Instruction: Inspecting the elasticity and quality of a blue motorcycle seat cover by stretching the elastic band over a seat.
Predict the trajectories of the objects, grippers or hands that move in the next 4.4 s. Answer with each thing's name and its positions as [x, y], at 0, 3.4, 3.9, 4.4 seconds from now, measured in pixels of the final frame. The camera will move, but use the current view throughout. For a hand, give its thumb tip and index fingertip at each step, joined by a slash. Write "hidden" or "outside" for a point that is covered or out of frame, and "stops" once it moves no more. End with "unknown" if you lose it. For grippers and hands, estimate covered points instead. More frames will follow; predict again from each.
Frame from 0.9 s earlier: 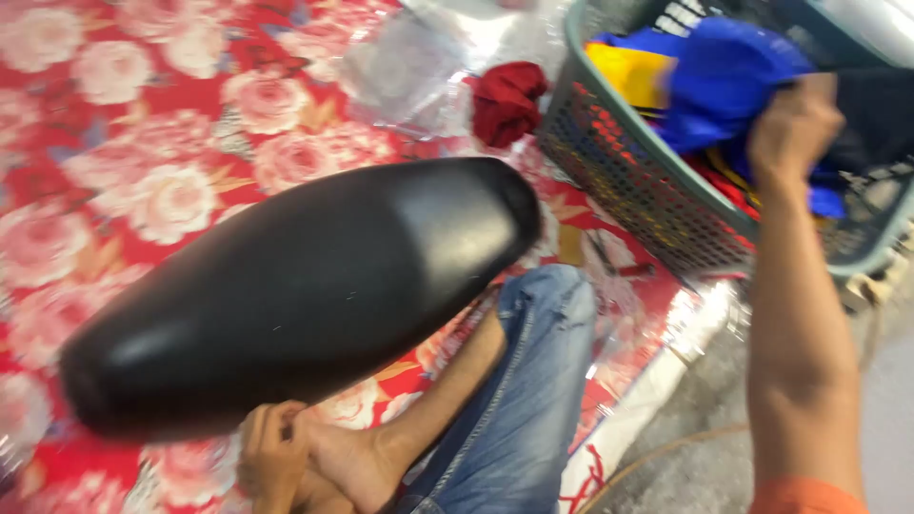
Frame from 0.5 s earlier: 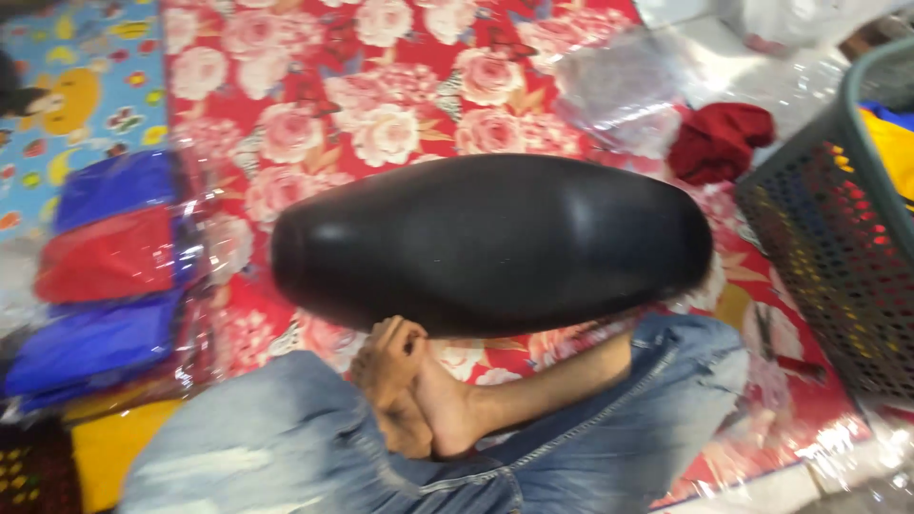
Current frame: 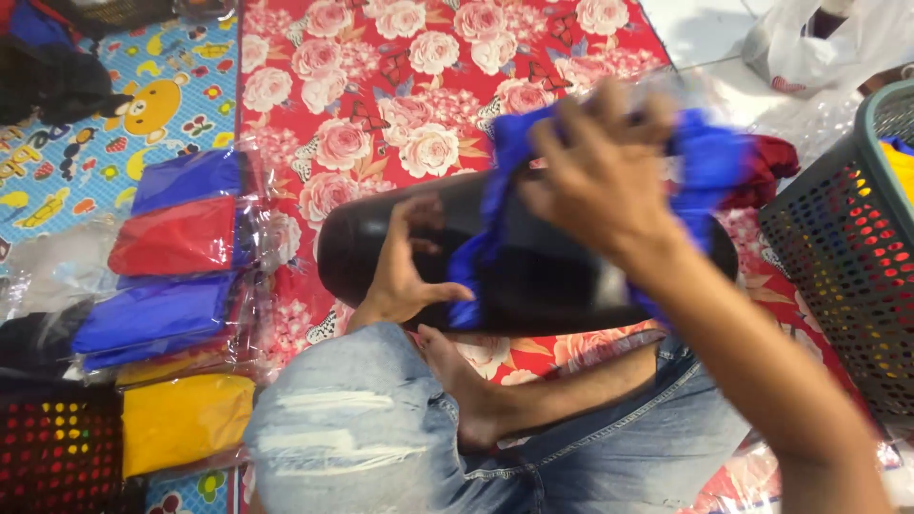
blue motorcycle seat cover: [600, 171] [439, 248] [448, 251] [448, 251]
right hand: [532, 173]/[541, 132] [476, 202]/[472, 161] [594, 121]/[601, 115] outside/[620, 3]

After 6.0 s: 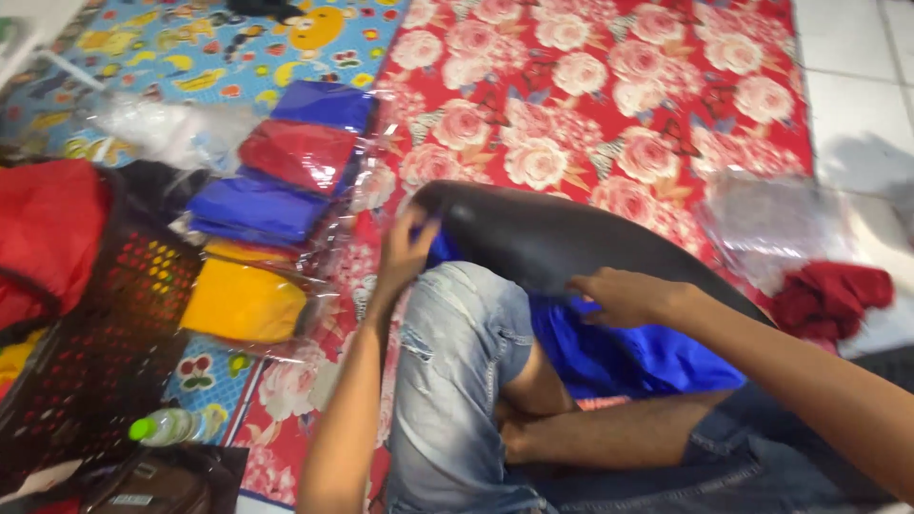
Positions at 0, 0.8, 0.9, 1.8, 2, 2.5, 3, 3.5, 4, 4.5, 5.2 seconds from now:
blue motorcycle seat cover: [621, 351] [558, 165] [564, 172] [488, 231] [493, 240] [571, 288] [561, 286] [580, 289] [588, 298] [582, 296] [583, 291]
left hand: [438, 222]/[432, 224] [432, 30]/[425, 55] [438, 47]/[429, 70] [292, 241]/[313, 249] [267, 244]/[262, 223] [406, 194]/[397, 169] [525, 311]/[542, 298] [594, 207]/[597, 204] [597, 239]/[617, 223] [598, 237]/[604, 233] [591, 228]/[585, 252]
right hand: [589, 319]/[578, 294] [784, 225]/[767, 191] [800, 234]/[787, 194] [637, 216]/[639, 192] [686, 253]/[690, 243] [716, 382]/[728, 384] [570, 324]/[569, 295] [597, 274]/[599, 252] [638, 244]/[627, 244] [635, 246]/[626, 256] [632, 245]/[624, 252]

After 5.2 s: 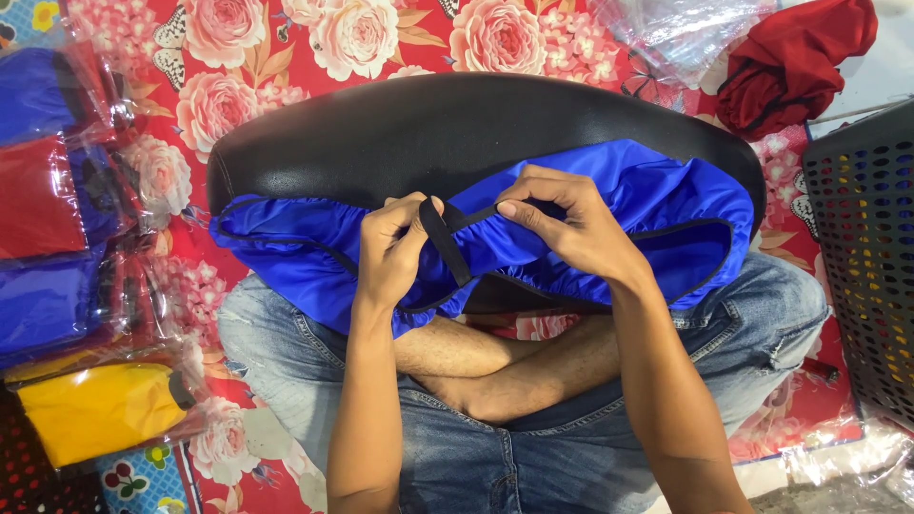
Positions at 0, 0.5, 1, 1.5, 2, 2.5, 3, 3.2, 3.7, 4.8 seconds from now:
blue motorcycle seat cover: [486, 243] [484, 240] [479, 226] [476, 235] [476, 233] [481, 241] [474, 237] [458, 241] [473, 214] [475, 229]
left hand: [442, 203]/[450, 237] [421, 206]/[418, 227] [460, 238]/[443, 225] [411, 207]/[416, 234] [396, 205]/[400, 223] [392, 208]/[394, 240] [397, 227]/[405, 224] [351, 224]/[369, 225] [464, 222]/[472, 215] [365, 222]/[371, 229]
right hand: [504, 203]/[498, 218] [501, 208]/[513, 228] [510, 204]/[511, 216] [537, 180]/[540, 206] [576, 154]/[576, 173] [564, 185]/[561, 202] [534, 194]/[538, 190] [533, 184]/[534, 192] [503, 215]/[508, 233] [659, 155]/[665, 166]

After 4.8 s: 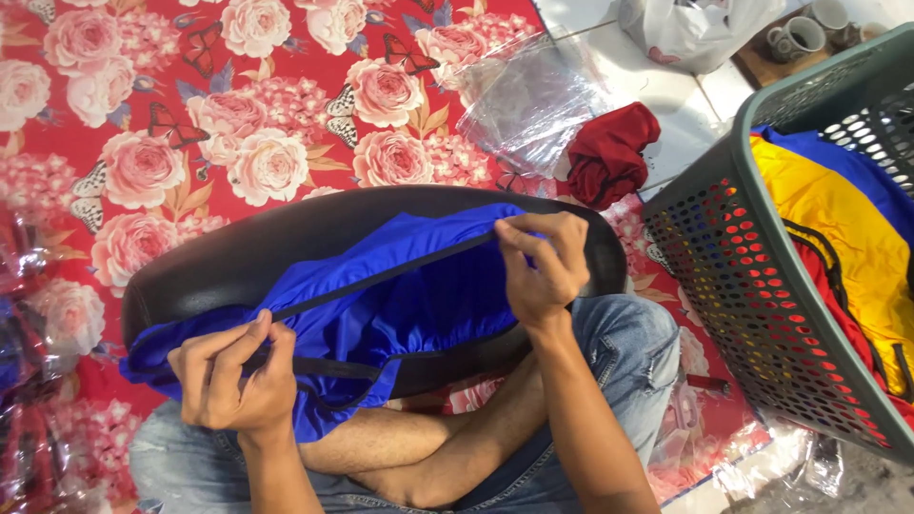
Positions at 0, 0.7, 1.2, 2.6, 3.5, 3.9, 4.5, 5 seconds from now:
blue motorcycle seat cover: [364, 307] [359, 315] [349, 316] [332, 294] [335, 303] [336, 309] [346, 311] [333, 316]
left hand: [265, 318]/[269, 323] [306, 315]/[325, 321] [290, 307]/[307, 315] [357, 311]/[350, 312] [220, 325]/[226, 330] [331, 322]/[327, 302] [295, 301]/[307, 324] [326, 334]/[328, 314]
right hand: [497, 228]/[499, 235] [455, 254]/[460, 282] [457, 246]/[465, 273] [434, 258]/[432, 278] [470, 244]/[456, 219] [436, 278]/[423, 264] [456, 244]/[464, 269] [421, 286]/[417, 268]

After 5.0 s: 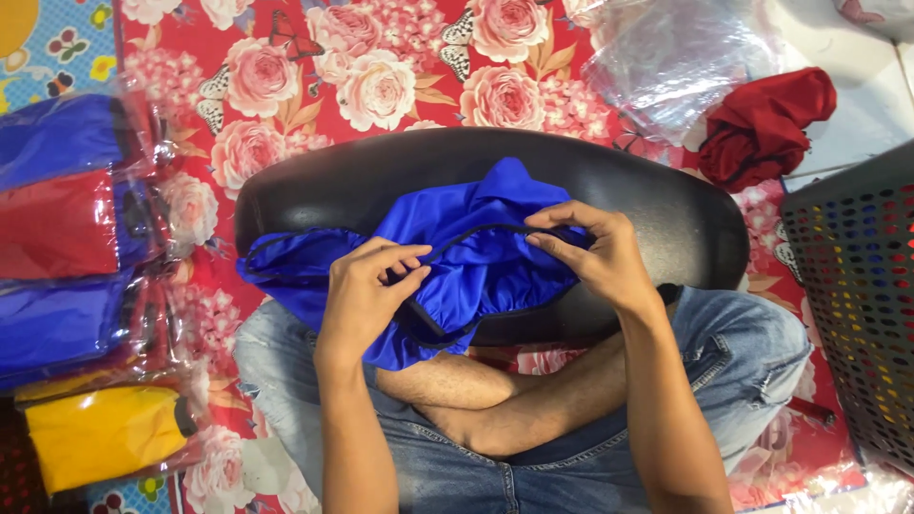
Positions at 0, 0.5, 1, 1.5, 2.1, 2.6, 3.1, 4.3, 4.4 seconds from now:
blue motorcycle seat cover: [436, 257] [438, 252] [424, 230] [465, 228] [484, 233] [477, 234] [467, 247] [466, 239] [470, 238]
left hand: [426, 273]/[432, 254] [402, 246]/[410, 233] [460, 240]/[465, 249] [414, 252]/[423, 261] [359, 239]/[373, 241] [400, 234]/[406, 231] [385, 224]/[397, 254] [361, 233]/[372, 242] [386, 242]/[391, 241]
right hand: [531, 242]/[531, 222] [563, 194]/[560, 201] [516, 234]/[518, 246] [631, 207]/[624, 213] [618, 189]/[617, 193] [586, 190]/[581, 194] [571, 195]/[566, 219] [572, 210]/[581, 232] [575, 215]/[578, 234]

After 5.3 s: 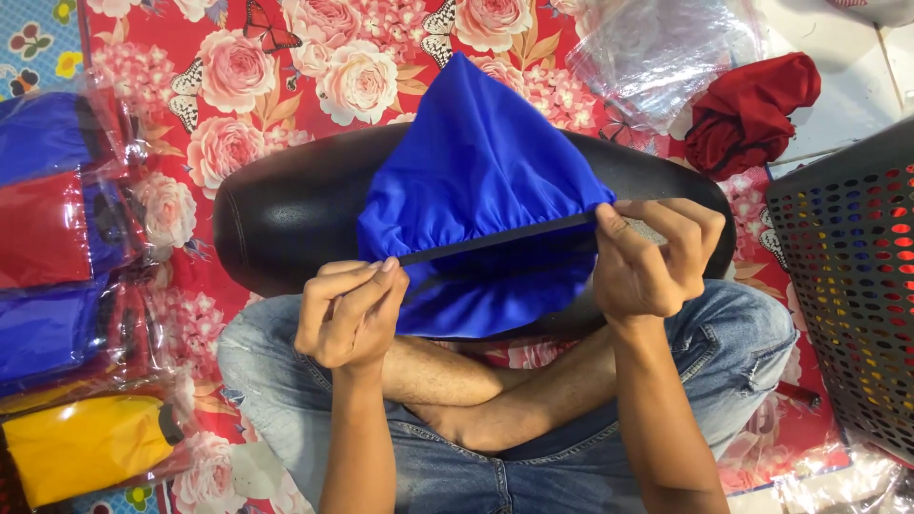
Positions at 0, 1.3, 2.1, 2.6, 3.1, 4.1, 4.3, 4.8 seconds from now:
left hand: [386, 245]/[395, 260] [404, 238]/[407, 262] [421, 252]/[426, 243] [472, 264]/[455, 228] [402, 222]/[404, 229] [391, 229]/[397, 240] [378, 227]/[383, 238] [484, 260]/[469, 276]
right hand: [596, 197]/[597, 215] [531, 216]/[531, 235] [517, 231]/[510, 221] [530, 225]/[533, 240] [476, 258]/[483, 245] [617, 179]/[605, 200] [618, 184]/[606, 204] [581, 226]/[568, 242]

